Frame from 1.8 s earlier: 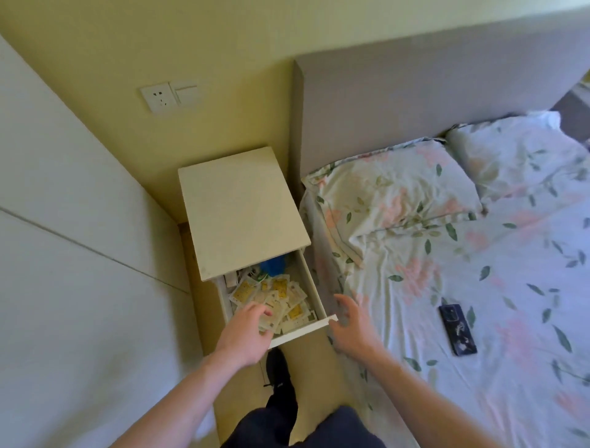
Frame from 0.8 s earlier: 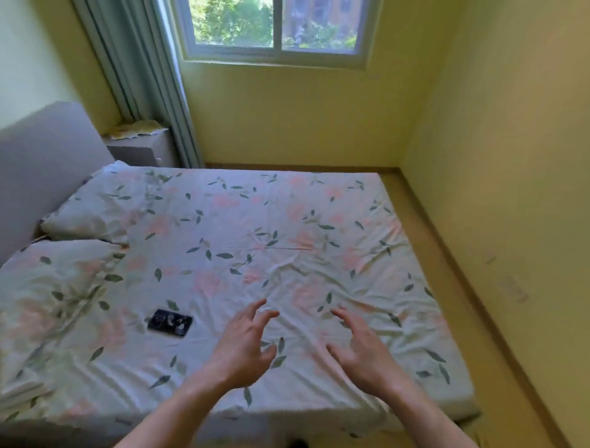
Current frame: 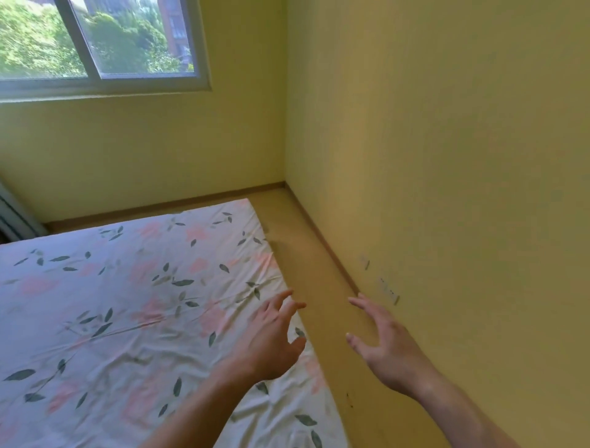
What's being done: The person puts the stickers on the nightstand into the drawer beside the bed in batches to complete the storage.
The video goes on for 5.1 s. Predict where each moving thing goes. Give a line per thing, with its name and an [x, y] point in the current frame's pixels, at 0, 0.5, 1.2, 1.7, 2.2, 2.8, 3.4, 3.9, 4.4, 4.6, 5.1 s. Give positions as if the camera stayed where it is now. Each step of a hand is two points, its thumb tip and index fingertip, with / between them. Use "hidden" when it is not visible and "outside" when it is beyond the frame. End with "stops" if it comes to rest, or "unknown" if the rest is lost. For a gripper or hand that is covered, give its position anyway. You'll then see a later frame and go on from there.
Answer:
left hand: [308, 333]/[307, 300] [375, 257]/[363, 236] [301, 170]/[289, 156] [276, 128]/[267, 119] [241, 118]/[229, 111] [207, 89]/[198, 84] [168, 97]/[157, 94] [95, 92]/[81, 89] [21, 101]/[6, 98] outside outside
right hand: [347, 332]/[347, 296] [417, 240]/[405, 217] [328, 158]/[318, 146] [296, 119]/[288, 110] [251, 97]/[240, 91] [218, 83]/[209, 78] [167, 82]/[155, 79] [102, 86]/[89, 82] [28, 95]/[14, 94] outside outside

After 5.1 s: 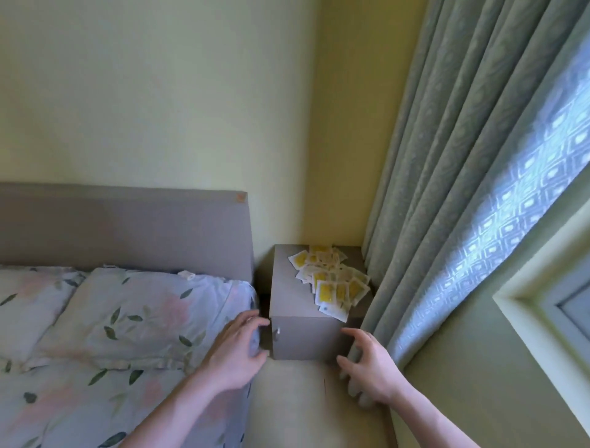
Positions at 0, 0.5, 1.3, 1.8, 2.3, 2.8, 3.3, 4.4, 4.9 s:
bunch of sticker packets with yellow fronts: [325, 293] [325, 293] [325, 293] [331, 290] [333, 292] [311, 283] [325, 287] [309, 286] [293, 266]
bunch of sticker packets with pale printed backs: [335, 310] [335, 310] [335, 310] [335, 309] [341, 309] [340, 301] [340, 304] [350, 299] [344, 277]
left hand: [267, 351]/[267, 324] [304, 286]/[306, 276] [324, 288]/[316, 286] [324, 289]/[323, 289] [330, 282]/[323, 287] [309, 269]/[307, 272] [322, 275]/[321, 278] [304, 280]/[303, 279] [288, 258]/[286, 259]
right hand: [340, 361]/[342, 332] [340, 297]/[345, 287] [336, 305]/[349, 301] [340, 307]/[342, 298] [335, 305]/[344, 305] [347, 290]/[346, 292] [346, 292]/[345, 295] [358, 290]/[356, 294] [349, 265]/[350, 270]

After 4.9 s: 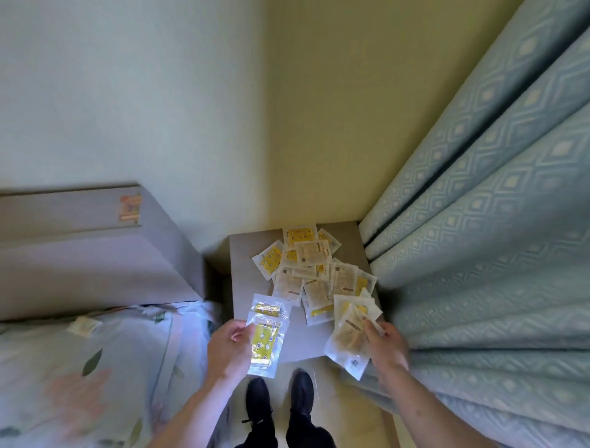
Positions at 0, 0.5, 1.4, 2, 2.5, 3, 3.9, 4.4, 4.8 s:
bunch of sticker packets with yellow fronts: [265, 336] [217, 420] hidden hidden hidden hidden hidden hidden hidden
bunch of sticker packets with pale printed backs: [354, 333] [333, 383] hidden hidden hidden hidden hidden hidden hidden
left hand: [253, 327]/[251, 337] [195, 407]/[198, 423] unknown
right hand: [365, 321]/[366, 327] [338, 358]/[347, 368] unknown

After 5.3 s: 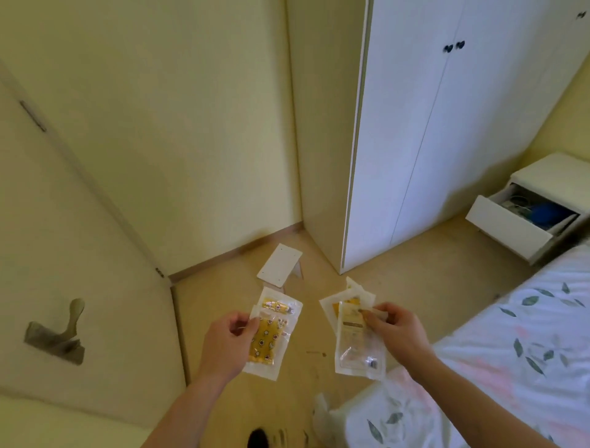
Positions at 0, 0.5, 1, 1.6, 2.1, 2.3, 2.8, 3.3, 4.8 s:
bunch of sticker packets with yellow fronts: [271, 333] [292, 229] [375, 178] [449, 145] [494, 141] [513, 142] [530, 150] [544, 156] [543, 167]
bunch of sticker packets with pale printed backs: [357, 332] [345, 247] [416, 195] [484, 157] [530, 143] [558, 140] outside outside [563, 172]
left hand: [257, 316]/[261, 322] [289, 217]/[289, 223] [374, 168]/[371, 173] [449, 138]/[446, 142] [498, 135]/[494, 138] [516, 136]/[512, 139] [531, 144]/[528, 147] [544, 153]/[544, 154] [527, 164]/[531, 164]
right hand: [363, 311]/[365, 320] [361, 239]/[359, 245] [430, 193]/[427, 198] [499, 163]/[495, 165] [544, 150]/[537, 154] [570, 149]/[565, 150] outside outside [564, 176]/[561, 176]

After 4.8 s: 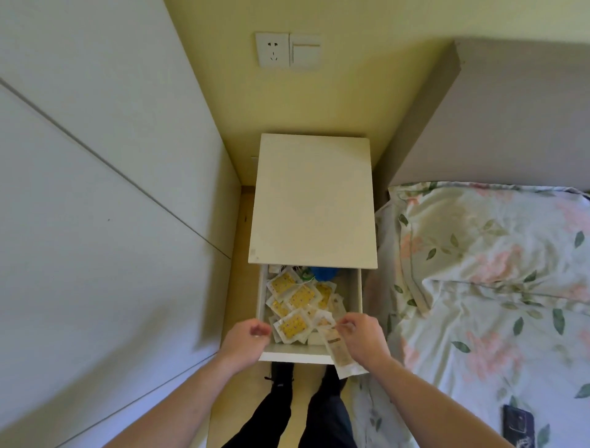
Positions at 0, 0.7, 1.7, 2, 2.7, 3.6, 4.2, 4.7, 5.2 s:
bunch of sticker packets with pale printed backs: [339, 346] [330, 339] [349, 342] [344, 343] [316, 324] [324, 326] hidden hidden hidden
left hand: [267, 337]/[274, 330] [299, 316]/[306, 300] [290, 308]/[285, 295] [275, 320]/[274, 316] [258, 331]/[261, 328] [271, 332]/[278, 328] outside unknown
right hand: [340, 326]/[335, 327] [332, 325]/[325, 322] [359, 327]/[351, 324] [353, 327]/[346, 325] [317, 313]/[310, 310] [335, 347]/[354, 313] outside unknown

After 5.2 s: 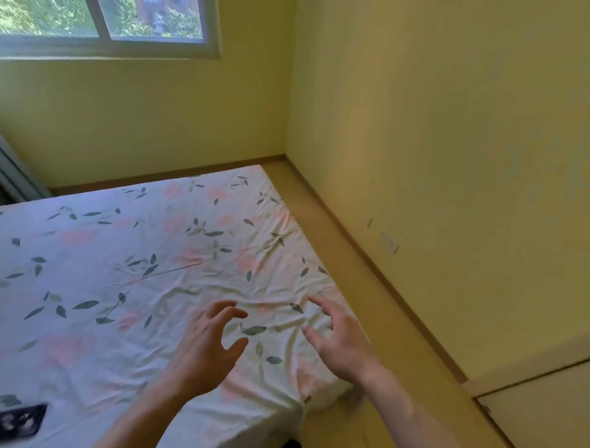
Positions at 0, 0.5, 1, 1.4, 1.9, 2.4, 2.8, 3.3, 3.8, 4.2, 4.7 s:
left hand: [252, 336]/[252, 314] [405, 242]/[401, 228] [423, 199]/[413, 182] [374, 159]/[362, 146] [328, 109]/[319, 100] [281, 103]/[270, 97] [252, 73]/[242, 68] [214, 64]/[206, 60] [173, 63]/[163, 59] [106, 54]/[94, 50] [27, 55]/[15, 51]
right hand: [306, 323]/[309, 292] [442, 244]/[441, 226] [453, 186]/[445, 170] [398, 145]/[389, 132] [342, 103]/[334, 94] [293, 79]/[283, 72] [265, 65]/[257, 58] [224, 53]/[215, 48] [171, 49]/[158, 45] [109, 45]/[95, 41] [29, 46]/[12, 44]

